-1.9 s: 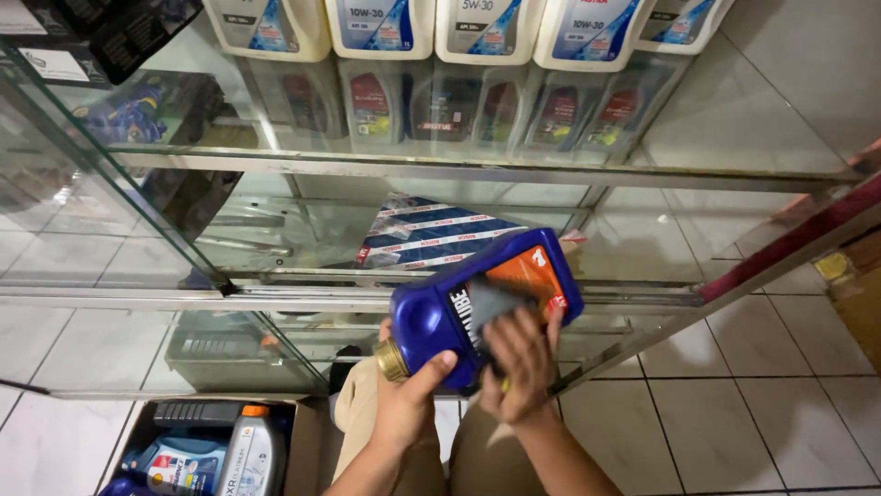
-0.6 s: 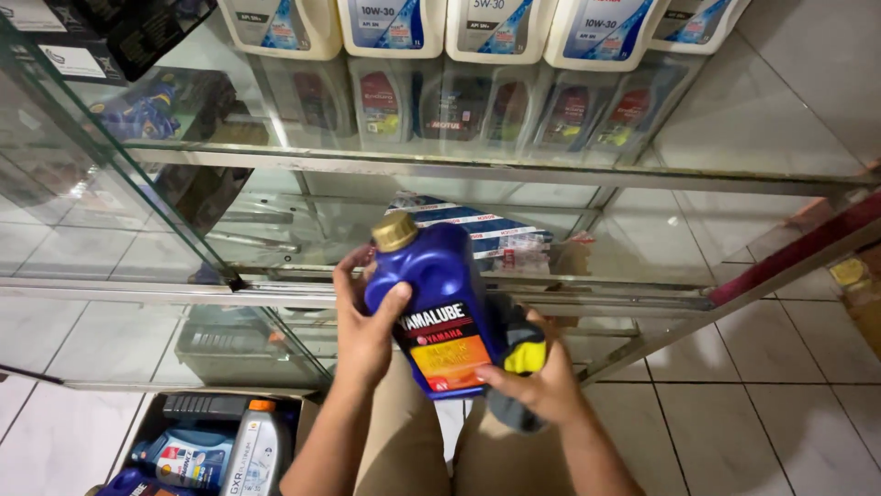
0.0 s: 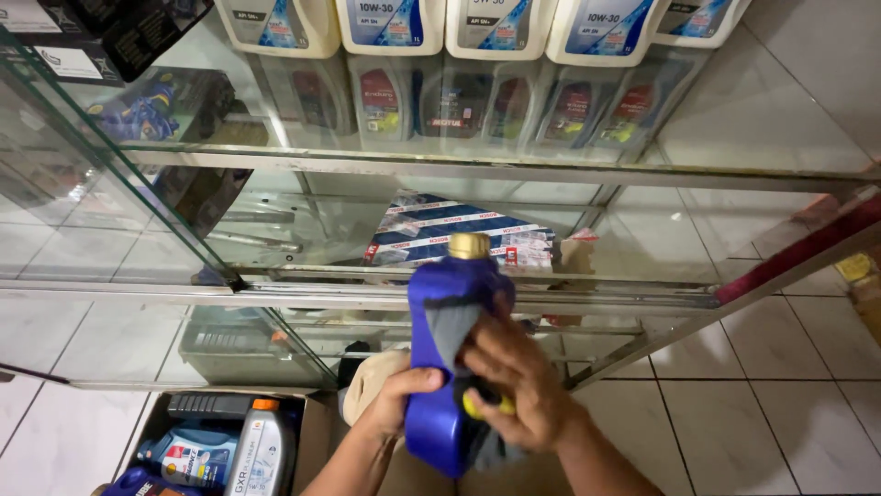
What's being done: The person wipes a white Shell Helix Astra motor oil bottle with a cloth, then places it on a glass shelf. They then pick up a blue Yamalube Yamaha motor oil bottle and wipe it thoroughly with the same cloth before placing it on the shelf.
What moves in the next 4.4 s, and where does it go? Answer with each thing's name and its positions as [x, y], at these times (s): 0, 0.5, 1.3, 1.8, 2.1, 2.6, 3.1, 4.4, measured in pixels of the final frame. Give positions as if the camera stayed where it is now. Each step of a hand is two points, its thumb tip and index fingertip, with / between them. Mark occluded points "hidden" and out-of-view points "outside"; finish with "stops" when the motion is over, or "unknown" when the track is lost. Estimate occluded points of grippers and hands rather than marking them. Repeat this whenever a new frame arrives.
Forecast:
blue Yamalube oil bottle: [449, 358] [430, 348] [435, 376] [451, 378] [457, 377] [433, 326] [416, 301] [457, 353]
gray and yellow cloth: [475, 372] [489, 347] [454, 301] [508, 315] [529, 369] [492, 360] [484, 348] [453, 297]
left hand: [432, 378]/[461, 350] [388, 349]/[442, 327] [412, 369]/[452, 361] [431, 385]/[461, 350] [423, 388]/[469, 363] [396, 315]/[442, 303] [409, 296]/[419, 274] [457, 362]/[413, 312]
right hand: [473, 393]/[458, 339] [476, 366]/[502, 319] [440, 327]/[441, 276] [511, 317]/[519, 292] [531, 299]/[510, 290] [491, 386]/[498, 347] [464, 377]/[489, 336] [445, 344]/[463, 274]

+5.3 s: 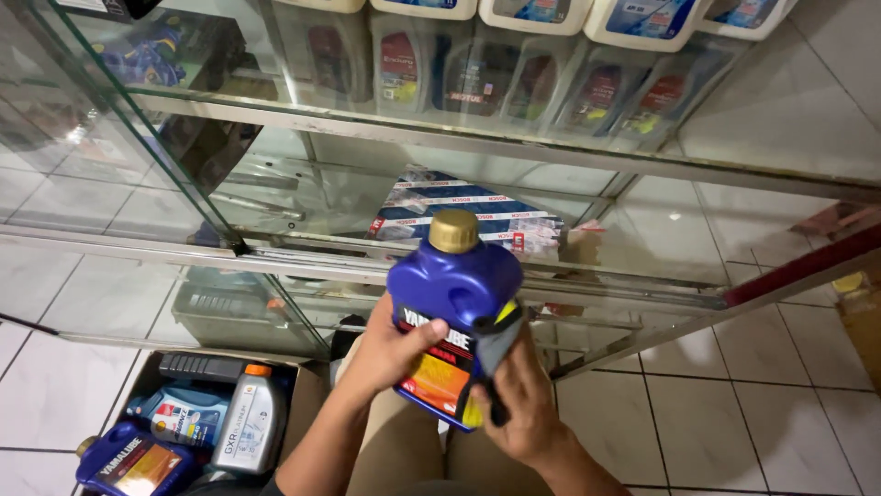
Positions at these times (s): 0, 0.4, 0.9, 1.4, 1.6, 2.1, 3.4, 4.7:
blue Yamalube oil bottle: [449, 328] [458, 335] [449, 327] [424, 301] [407, 285] [416, 291] [444, 305] [452, 352]
gray and yellow cloth: [496, 355] [514, 297] [533, 307] [475, 305] [484, 336] [488, 316] [495, 343] [529, 316]
left hand: [440, 324]/[436, 292] [475, 351]/[440, 292] [475, 339]/[436, 289] [427, 299]/[391, 274] [394, 276]/[370, 252] [404, 281]/[391, 259] [424, 288]/[449, 286] [411, 305]/[460, 312]
right hand: [473, 388]/[485, 339] [506, 287]/[513, 272] [447, 310]/[457, 284] [464, 331]/[481, 297] [462, 359]/[480, 316] [477, 331]/[482, 299] [507, 345]/[514, 309] [575, 276]/[537, 266]

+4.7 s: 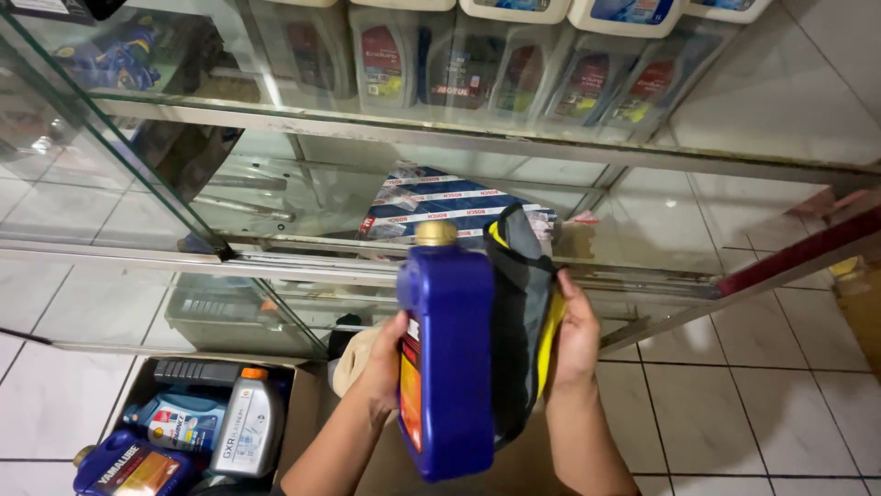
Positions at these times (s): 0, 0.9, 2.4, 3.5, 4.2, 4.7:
blue Yamalube oil bottle: [446, 355] [423, 378] [445, 334] [464, 351] [460, 319] [494, 345]
gray and yellow cloth: [523, 317] [502, 299] [501, 306] [504, 305] [502, 337] [556, 292]
left hand: [402, 309]/[453, 314] [376, 333]/[419, 311] [419, 299]/[449, 305] [498, 393]/[441, 325] [481, 377]/[427, 315] [485, 392]/[444, 327]
right hand: [569, 274]/[530, 265] [499, 329]/[538, 268] [505, 340]/[532, 274] [503, 337]/[520, 303] [497, 360]/[518, 333] [603, 303]/[546, 252]

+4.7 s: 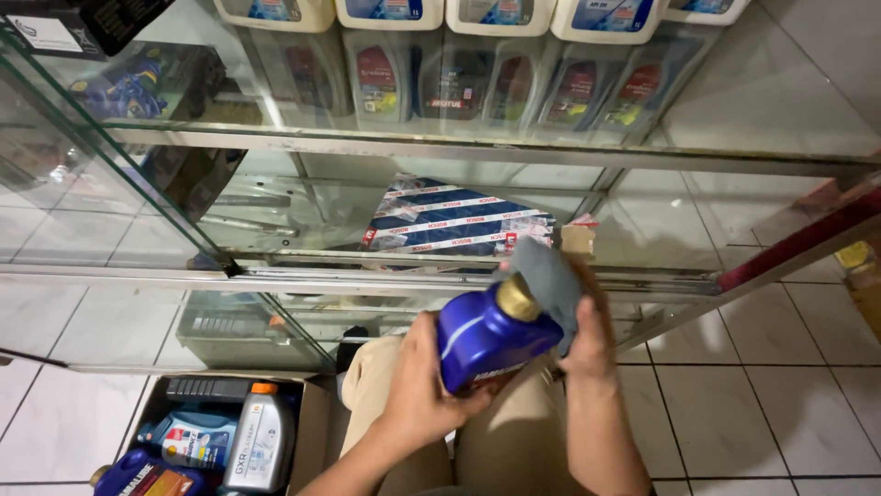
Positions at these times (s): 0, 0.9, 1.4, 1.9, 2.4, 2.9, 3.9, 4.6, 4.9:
blue Yamalube oil bottle: [493, 342] [435, 320] [451, 332] [411, 297] [410, 284] [434, 310] [481, 298] [482, 322] [471, 288]
gray and yellow cloth: [548, 287] [496, 331] [471, 273] [474, 324] [434, 332] [546, 339] [549, 303] [565, 262] [446, 323]
left hand: [486, 388]/[443, 326] [412, 312]/[403, 278] [432, 312]/[423, 289] [372, 298]/[377, 268] [361, 294]/[405, 278] [375, 319]/[423, 287] [435, 291]/[447, 276] [439, 359]/[474, 329] [405, 318]/[453, 312]
right hand: [593, 294]/[538, 249] [501, 347]/[508, 319] [460, 300]/[477, 245] [471, 356]/[494, 311] [427, 385]/[427, 343] [530, 356]/[564, 333] [557, 335]/[534, 317] [542, 287]/[592, 242] [426, 389]/[428, 325]

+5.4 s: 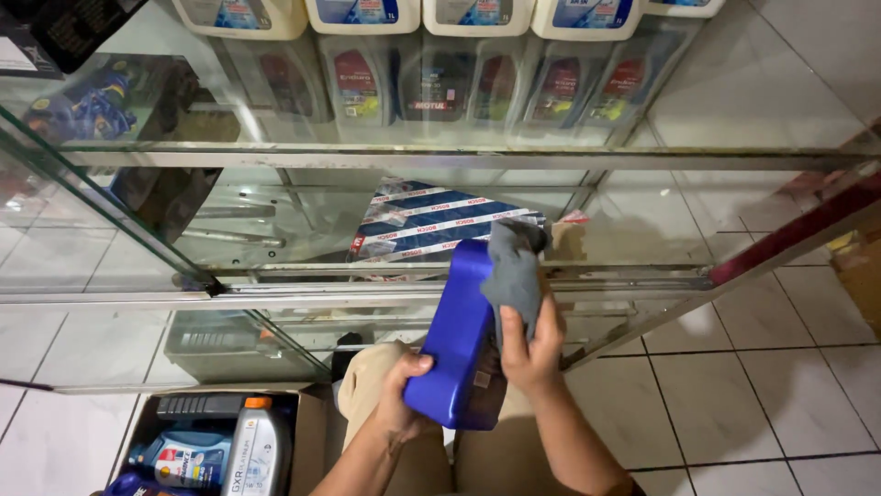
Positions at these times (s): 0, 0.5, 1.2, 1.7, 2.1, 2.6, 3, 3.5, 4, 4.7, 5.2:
blue Yamalube oil bottle: [465, 338] [479, 327] [453, 316] [453, 339] [447, 326] [470, 312] [476, 345] [460, 333] [467, 342] [449, 334] [439, 295]
gray and yellow cloth: [513, 276] [540, 331] [507, 290] [461, 281] [480, 302] [532, 336] [546, 311] [508, 340] [525, 291] [470, 347] [470, 340]
left hand: [425, 358]/[468, 347] [448, 388]/[447, 286] [470, 398]/[413, 280] [465, 394]/[410, 280] [455, 399]/[398, 293] [469, 394]/[395, 291] [455, 364]/[423, 293] [451, 348]/[432, 305] [476, 389]/[435, 319] [450, 373]/[428, 311] [444, 324]/[405, 278]
right hand: [508, 305]/[526, 265] [527, 357]/[546, 318] [486, 313]/[516, 273] [434, 326]/[450, 268] [452, 342]/[472, 288] [506, 350]/[528, 319] [516, 345]/[512, 290] [499, 368]/[525, 319] [491, 310]/[498, 264] [431, 377]/[458, 322] [448, 390]/[481, 324]

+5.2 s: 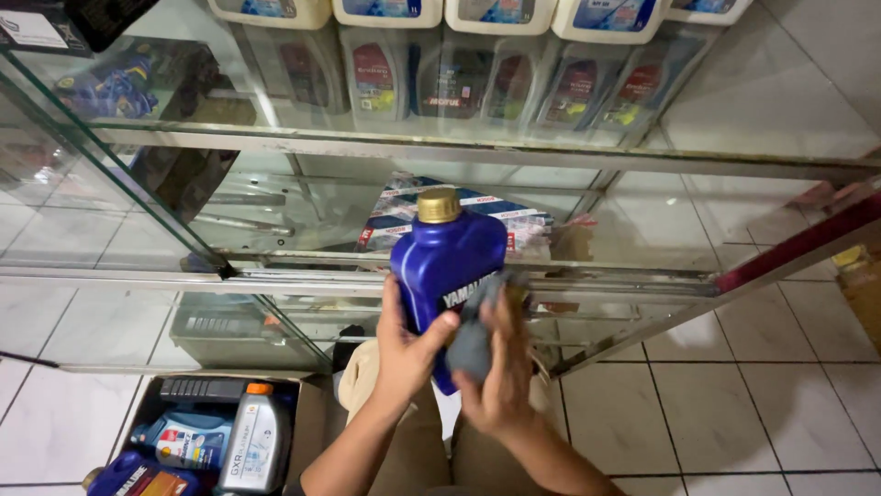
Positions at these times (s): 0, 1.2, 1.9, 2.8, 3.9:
blue Yamalube oil bottle: [449, 287] [446, 273] [467, 287] [466, 328] [492, 318]
gray and yellow cloth: [478, 331] [522, 346] [553, 345] [502, 302] [562, 285]
left hand: [453, 314]/[415, 268] [414, 293]/[406, 264] [432, 292]/[431, 266] [448, 322]/[451, 299] [473, 346]/[436, 280]
right hand: [455, 378]/[489, 315] [505, 369]/[527, 343] [568, 348]/[546, 304] [494, 356]/[501, 296] [577, 298]/[619, 252]

